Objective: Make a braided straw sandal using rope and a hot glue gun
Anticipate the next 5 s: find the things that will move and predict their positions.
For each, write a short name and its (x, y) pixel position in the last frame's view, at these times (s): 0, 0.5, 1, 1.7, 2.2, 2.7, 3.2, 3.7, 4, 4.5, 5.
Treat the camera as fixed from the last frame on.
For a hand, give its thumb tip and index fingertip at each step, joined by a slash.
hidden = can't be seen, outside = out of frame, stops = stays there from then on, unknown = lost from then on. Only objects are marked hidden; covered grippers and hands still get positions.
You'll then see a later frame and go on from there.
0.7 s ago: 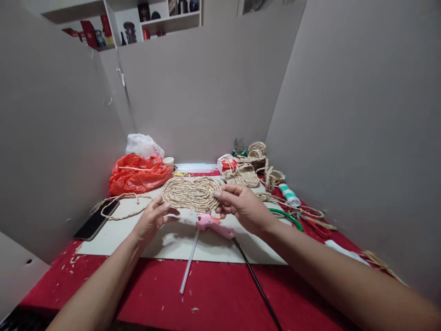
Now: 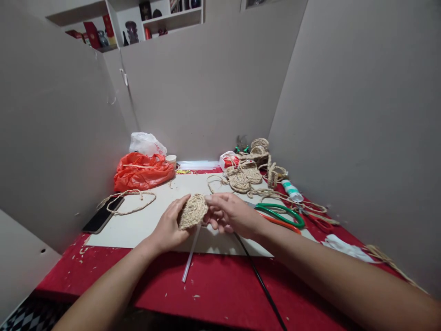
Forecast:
woven straw sandal: (194, 211) (166, 203) (169, 207) (172, 209) (176, 213) (192, 216) (193, 217) (192, 213) (192, 213) (185, 212) (180, 205)
left hand: (195, 226)/(193, 197) (163, 203)/(180, 196) (165, 201)/(187, 200) (169, 203)/(186, 206) (177, 210)/(191, 212) (175, 203)/(171, 198) (175, 203)/(175, 205) (174, 205)/(174, 199) (167, 193)/(168, 193) (183, 206)/(183, 197) (176, 199)/(177, 192)
right hand: (202, 198)/(206, 212) (205, 197)/(208, 208) (201, 193)/(206, 200) (182, 191)/(183, 192) (183, 195)/(186, 199) (192, 196)/(195, 200) (192, 195)/(198, 202) (193, 193)/(198, 199) (193, 194)/(196, 201) (187, 200)/(189, 198) (184, 203)/(188, 209)

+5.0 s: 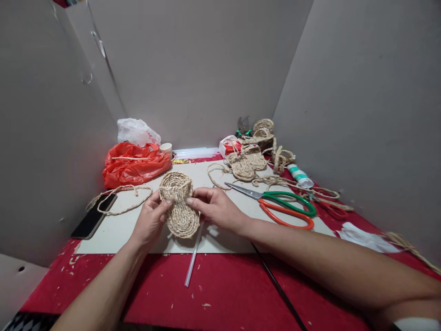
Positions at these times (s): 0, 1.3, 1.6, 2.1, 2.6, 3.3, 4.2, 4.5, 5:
woven straw sandal: (180, 205) (188, 188) (184, 194) (185, 195) (184, 199) (186, 197) (182, 204) (184, 206) (186, 206)
left hand: (175, 198)/(175, 189) (163, 193)/(159, 204) (153, 189)/(146, 207) (163, 194)/(160, 196) (144, 186)/(149, 210) (153, 188)/(157, 211) (172, 197)/(170, 198) stops
right hand: (185, 203)/(191, 209) (195, 185)/(200, 192) (191, 191)/(195, 196) (191, 190)/(194, 195) (189, 196)/(194, 198) (191, 193)/(196, 198) (194, 190)/(195, 196) (195, 192)/(197, 199) (197, 191)/(201, 191)

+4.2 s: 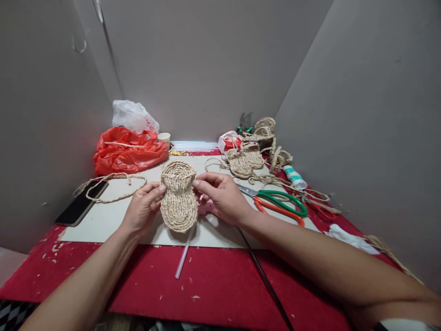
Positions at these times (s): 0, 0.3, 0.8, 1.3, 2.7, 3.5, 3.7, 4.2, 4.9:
woven straw sandal: (178, 196) (179, 198) (182, 198) (187, 200) (182, 204) stops
left hand: (168, 187)/(165, 189) (166, 186)/(165, 191) (166, 189)/(162, 189) (167, 190)/(164, 192) (160, 187)/(154, 178) (167, 191)/(162, 190) stops
right hand: (193, 182)/(193, 188) (193, 184)/(194, 191) (195, 182)/(199, 183) (198, 184)/(201, 186) (193, 186)/(198, 187) (197, 183)/(201, 184) (197, 183)/(199, 185) (196, 184)/(198, 187) (194, 186)/(196, 188)

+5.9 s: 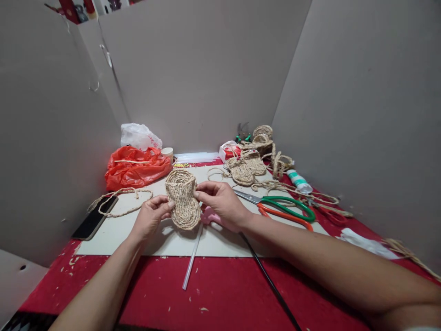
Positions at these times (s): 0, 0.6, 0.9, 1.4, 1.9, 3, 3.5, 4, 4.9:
woven straw sandal: (183, 200) (176, 197) (175, 210) stops
left hand: (174, 204)/(173, 203) (167, 198)/(163, 199) (169, 200)/(166, 204) (144, 186)/(146, 201) (141, 186)/(145, 188) (143, 186)/(147, 201) (152, 191)/(157, 193) (145, 196)/(151, 191) (140, 195)/(144, 194)
right hand: (192, 194)/(193, 194) (188, 202)/(194, 210) (195, 188)/(202, 198) (195, 197)/(196, 196) (201, 197)/(199, 196) (198, 185)/(206, 190) (196, 187)/(204, 192) (194, 189)/(202, 194) (190, 198)/(195, 199)

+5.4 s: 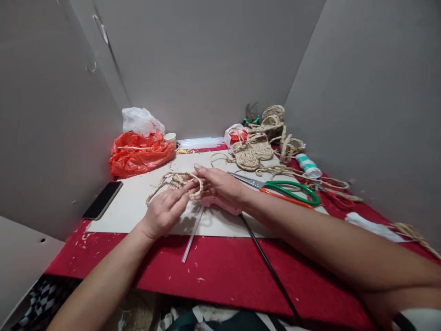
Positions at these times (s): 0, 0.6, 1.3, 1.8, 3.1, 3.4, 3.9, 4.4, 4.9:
woven straw sandal: (178, 187) (178, 187) (178, 187) (178, 187) (178, 187) (181, 193) (186, 199) stops
length of braided straw rope: (181, 178) (176, 214) (137, 254) (137, 261) (122, 262) (134, 243) (135, 234) (141, 221) (159, 219)
left hand: (181, 203)/(189, 200) (151, 173)/(165, 177) (184, 199)/(183, 209) (158, 184)/(160, 182) (168, 177)/(165, 172) (177, 194)/(171, 184) (167, 184)/(161, 176) (169, 179)/(171, 176) (170, 188)/(172, 189)
right hand: (192, 168)/(188, 181) (191, 176)/(190, 174) (181, 190)/(181, 192) (178, 216)/(176, 217) (195, 169)/(197, 174) (197, 166)/(201, 171) (194, 174)/(194, 178) (194, 183)/(191, 184) (194, 181)/(193, 181)

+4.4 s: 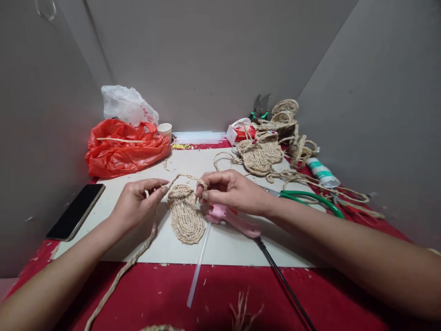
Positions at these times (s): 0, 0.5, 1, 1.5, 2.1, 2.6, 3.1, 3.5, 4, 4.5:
length of braided straw rope: (127, 265) (155, 253) (140, 246) (138, 248) (136, 248) (127, 254) (120, 258) (120, 258) (127, 246) (125, 249)
left hand: (167, 190)/(169, 184) (167, 201)/(169, 201) (165, 203)/(170, 202) (164, 201)/(168, 199) (163, 203)/(168, 203) (163, 207)/(166, 201) (166, 204)/(167, 203) (167, 200)/(169, 201) (172, 199)/(169, 200) (171, 201)/(169, 201)
right hand: (203, 200)/(200, 200) (200, 193)/(199, 192) (202, 191)/(198, 195) (203, 197)/(199, 200) (200, 193)/(199, 196) stops

